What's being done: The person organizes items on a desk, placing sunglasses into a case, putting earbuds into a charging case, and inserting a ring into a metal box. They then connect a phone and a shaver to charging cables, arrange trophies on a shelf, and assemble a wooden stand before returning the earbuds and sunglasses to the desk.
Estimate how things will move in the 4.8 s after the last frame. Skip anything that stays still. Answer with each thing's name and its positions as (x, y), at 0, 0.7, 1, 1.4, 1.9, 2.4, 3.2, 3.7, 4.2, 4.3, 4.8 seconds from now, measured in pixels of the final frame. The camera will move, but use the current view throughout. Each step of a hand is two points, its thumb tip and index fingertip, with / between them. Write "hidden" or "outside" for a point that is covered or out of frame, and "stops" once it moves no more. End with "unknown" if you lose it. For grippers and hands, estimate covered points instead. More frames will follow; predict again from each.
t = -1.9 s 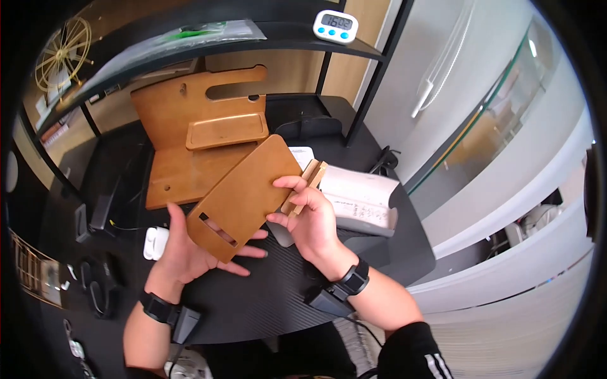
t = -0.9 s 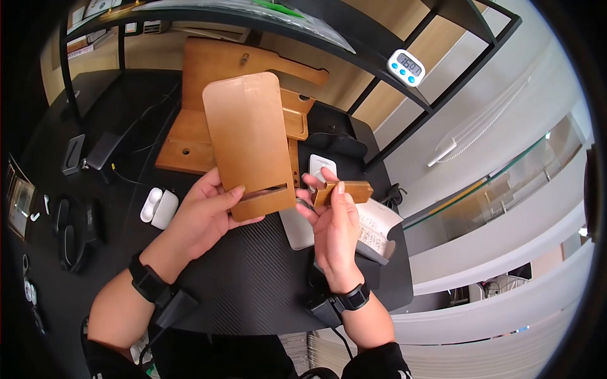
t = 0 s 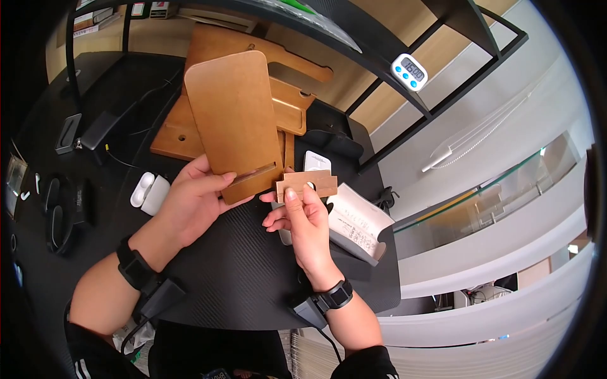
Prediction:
rounded wooden panel with slot: (235, 123) (235, 124) (243, 130) (247, 131) (268, 143) (281, 145) (286, 154) (287, 155) (268, 127) (266, 126) (277, 141)
small notched wooden ledge: (306, 186) (277, 195) (274, 197) (275, 194) (272, 200) (273, 200) (271, 201) (269, 202) (265, 183) (264, 183) (259, 193)
left hand: (231, 174)/(240, 154) (231, 178)/(241, 157) (234, 182)/(243, 162) (237, 186)/(247, 164) (246, 202)/(257, 173) (265, 230)/(269, 173) (262, 220)/(265, 169) (262, 220)/(263, 166) (249, 195)/(246, 146) (247, 189)/(242, 142) (242, 191)/(248, 147)
right hand: (291, 188)/(282, 173) (260, 207)/(252, 204) (258, 211)/(249, 209) (260, 212)/(255, 215) (256, 217)/(256, 224) (261, 211)/(259, 223) (263, 205)/(252, 228) (264, 205)/(249, 228) (281, 200)/(274, 216) (291, 196)/(293, 193) (270, 202)/(287, 174)

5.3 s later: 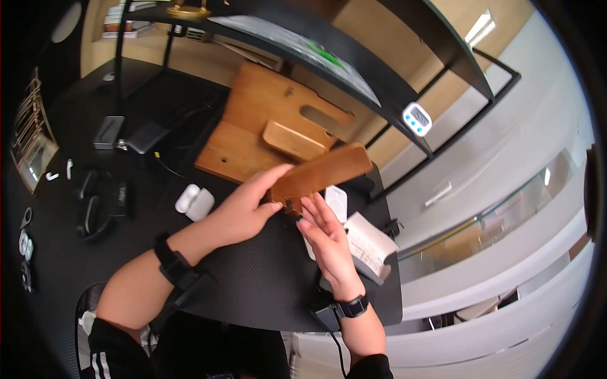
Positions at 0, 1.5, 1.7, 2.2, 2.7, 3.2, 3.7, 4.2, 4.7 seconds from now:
rounded wooden panel with slot: (318, 175) (252, 112) (248, 110) (243, 112) (244, 112) (244, 113) (243, 113) (243, 117) (243, 119)
small notched wooden ledge: (291, 204) (235, 149) stops
left hand: (275, 205)/(288, 166) (220, 144)/(226, 116) (219, 143)/(223, 115) (216, 146)/(220, 114) (215, 152)/(223, 115) stops
right hand: (304, 223)/(315, 193) (264, 148)/(264, 137) (265, 147)/(266, 136) (264, 148)/(270, 137) (260, 147)/(267, 135) (262, 147)/(265, 136) (261, 148)/(265, 137) (266, 152)/(267, 140) (267, 155)/(268, 142)

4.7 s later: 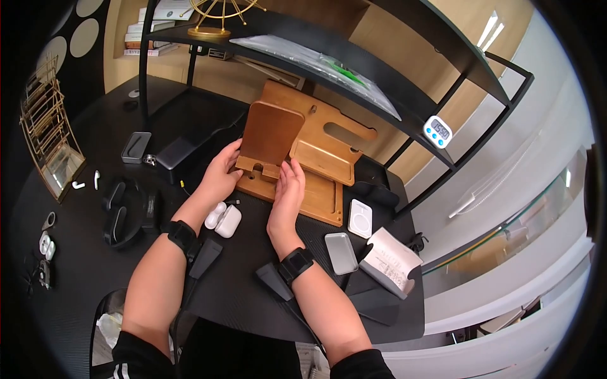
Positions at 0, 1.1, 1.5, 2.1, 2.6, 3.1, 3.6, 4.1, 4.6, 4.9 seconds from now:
rounded wooden panel with slot: (269, 138) (266, 127) (267, 127) (267, 127) (269, 126) (267, 126) (266, 127) (266, 131) stops
right hand: (293, 172)/(293, 159) (279, 161)/(284, 153) (281, 162)/(274, 158) (280, 165)/(279, 160) (278, 164)/(280, 157) (280, 163)/(281, 156) (276, 164)/(278, 159) (275, 163)/(276, 158) (281, 162)/(280, 156) (284, 162)/(278, 158)

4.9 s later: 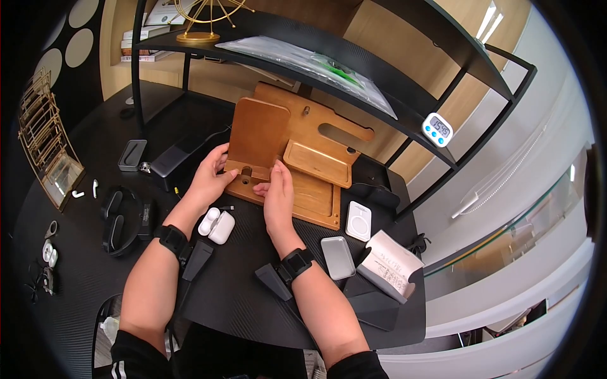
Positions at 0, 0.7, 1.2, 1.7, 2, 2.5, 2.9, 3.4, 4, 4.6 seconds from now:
right hand: (277, 166)/(272, 161) (284, 170)/(276, 165) (283, 171)/(273, 168) (287, 169)/(280, 158) (275, 170)/(276, 160) (273, 170)/(274, 162) (272, 170)/(273, 162) (275, 167)/(274, 164) (290, 164)/(274, 166) (289, 165)/(276, 167)

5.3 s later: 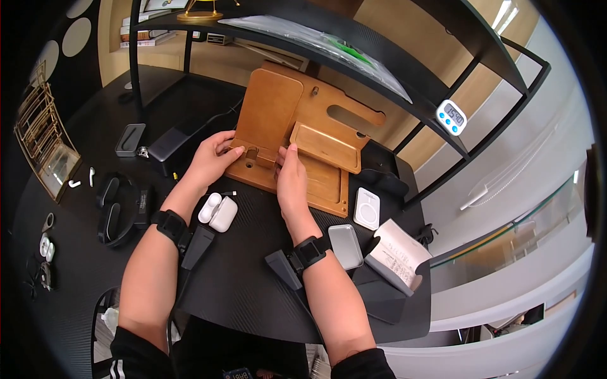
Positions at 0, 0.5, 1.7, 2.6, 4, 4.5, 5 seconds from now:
left hand: (242, 149)/(240, 134) (242, 149)/(242, 135) (239, 143)/(230, 140) (263, 144)/(282, 120) (461, 209)/(414, 179) (340, 255)/(357, 201) (317, 244)/(344, 184)
right hand: (294, 146)/(279, 149) (300, 145)/(281, 147) (294, 145)/(282, 147) (250, 142)/(261, 122) (400, 198)/(397, 230) (366, 282)/(405, 284) (375, 323)/(392, 293)

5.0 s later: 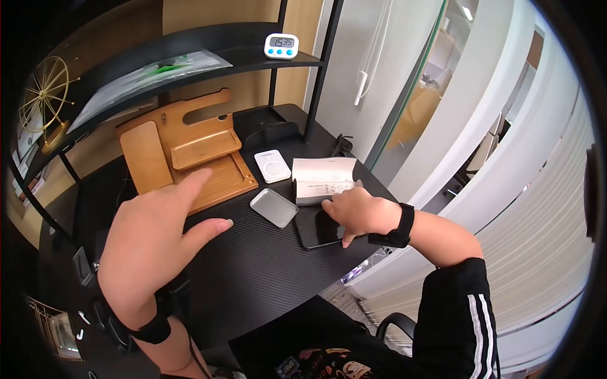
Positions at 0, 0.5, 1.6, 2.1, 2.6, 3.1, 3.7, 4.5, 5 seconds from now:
black smartphone: (328, 227) (336, 235) (133, 125) (163, 142) (204, 104) (215, 99) (211, 89) (149, 145) (141, 161)
left hand: (213, 228)/(200, 175) (184, 221)/(166, 170) (42, 133)/(109, 75) (139, 139)/(155, 110) (195, 132)/(145, 100) (250, 153)/(225, 99) (196, 112)/(197, 98) (143, 164)/(137, 169) (136, 174)/(131, 168)
right hand: (348, 246)/(340, 213) (351, 256)/(342, 215) (146, 148)/(172, 72) (172, 127)/(164, 105) (229, 84)/(178, 90) (256, 85)/(198, 86) (198, 95)/(231, 83) (160, 169)/(165, 101) (149, 185)/(154, 124)

